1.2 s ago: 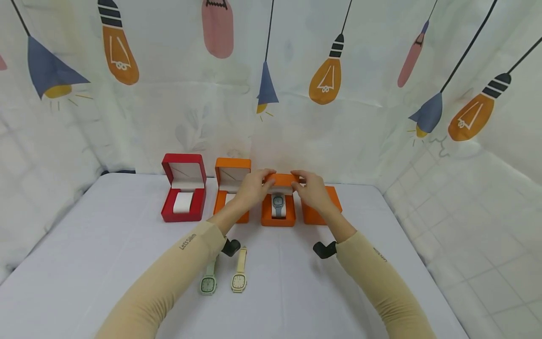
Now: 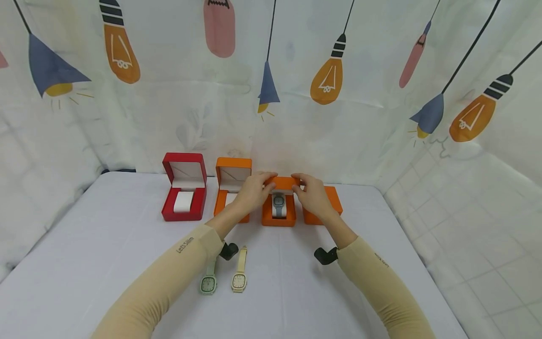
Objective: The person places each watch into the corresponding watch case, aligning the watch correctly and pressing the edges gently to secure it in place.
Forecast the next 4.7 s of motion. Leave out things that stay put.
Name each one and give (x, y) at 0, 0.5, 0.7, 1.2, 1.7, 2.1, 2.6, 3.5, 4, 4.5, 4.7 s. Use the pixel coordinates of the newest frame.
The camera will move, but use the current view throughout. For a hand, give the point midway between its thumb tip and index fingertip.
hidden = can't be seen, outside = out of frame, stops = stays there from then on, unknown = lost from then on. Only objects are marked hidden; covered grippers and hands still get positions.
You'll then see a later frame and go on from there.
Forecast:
left hand: (269, 180) (269, 181) (269, 182) (269, 183) (268, 184) (268, 185) (268, 187) (268, 190) (268, 192) (268, 201) (268, 204)
right hand: (283, 181) (283, 183) (283, 183) (283, 185) (283, 186) (283, 186) (283, 188) (284, 191) (284, 194) (284, 202) (283, 205)

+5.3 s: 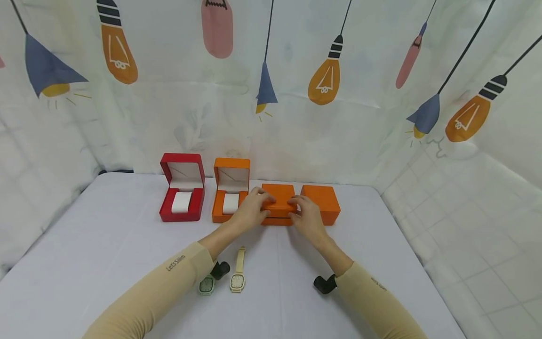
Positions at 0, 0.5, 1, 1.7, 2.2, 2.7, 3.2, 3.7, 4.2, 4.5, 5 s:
left hand: (264, 209) (264, 209) (262, 210) (257, 208) (246, 205) (234, 201) (225, 202) (222, 203) stops
right hand: (281, 210) (279, 211) (278, 212) (279, 215) (272, 226) (259, 241) (249, 257) (242, 267) (236, 273) (232, 276) (228, 277)

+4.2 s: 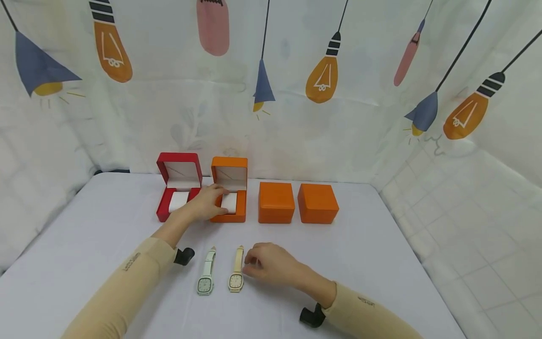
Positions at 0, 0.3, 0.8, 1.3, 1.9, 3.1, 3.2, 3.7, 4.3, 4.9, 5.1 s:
cream wristwatch: (236, 276) (236, 276) (235, 277) (233, 277) (231, 276) (245, 251) (247, 248) (254, 237) (260, 227) (263, 218) (264, 215)
left hand: (219, 203) (219, 204) (219, 204) (218, 204) (218, 205) (218, 198) (219, 198) (218, 196) stops
right hand: (234, 273) (231, 276) (226, 277) (224, 279) (221, 280) (234, 252) (236, 248) (244, 235) (252, 224) (256, 215) (257, 213)

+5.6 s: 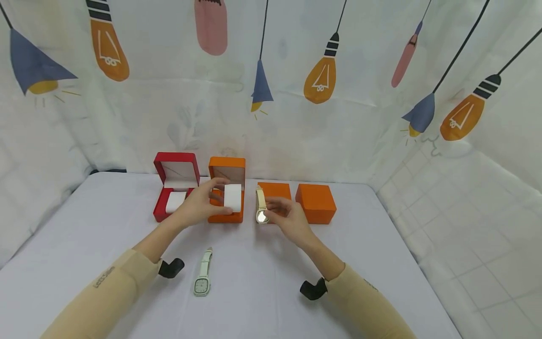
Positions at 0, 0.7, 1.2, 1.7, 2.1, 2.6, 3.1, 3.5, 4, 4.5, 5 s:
white watch cushion: (233, 198) (241, 206) (244, 209) stops
left hand: (221, 197) (231, 206) (234, 208) stops

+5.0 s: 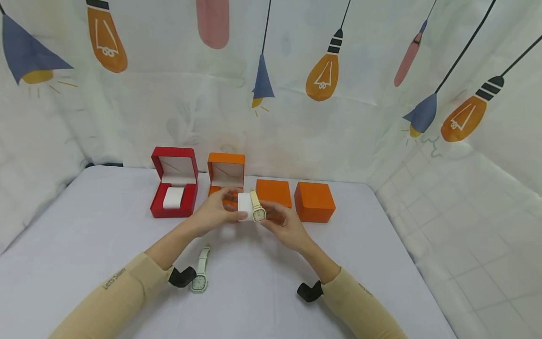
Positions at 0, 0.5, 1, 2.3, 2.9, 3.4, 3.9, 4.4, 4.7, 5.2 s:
cream wristwatch: (258, 211) (259, 209) (259, 206) (263, 206) (262, 201) (262, 201) (266, 199) (267, 206) (267, 211) (267, 214)
white watch cushion: (246, 206) (247, 204) (245, 201) (249, 201) (248, 199) (248, 198) (253, 196) (255, 200) (257, 203) (256, 206)
left hand: (235, 202) (237, 201) (236, 198) (237, 195) (238, 193) (237, 191) (242, 190) (245, 195) (247, 199) (246, 203)
right hand: (250, 215) (249, 212) (252, 209) (254, 208) (252, 207) (252, 205) (257, 206) (260, 206) stops

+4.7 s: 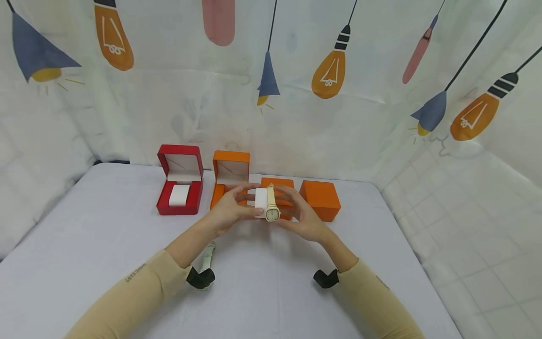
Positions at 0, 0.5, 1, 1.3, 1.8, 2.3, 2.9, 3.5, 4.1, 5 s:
right hand: (267, 206) (265, 209) (262, 211) (261, 212) (263, 210) (263, 212) (259, 212) (258, 215) (256, 216) (253, 212)

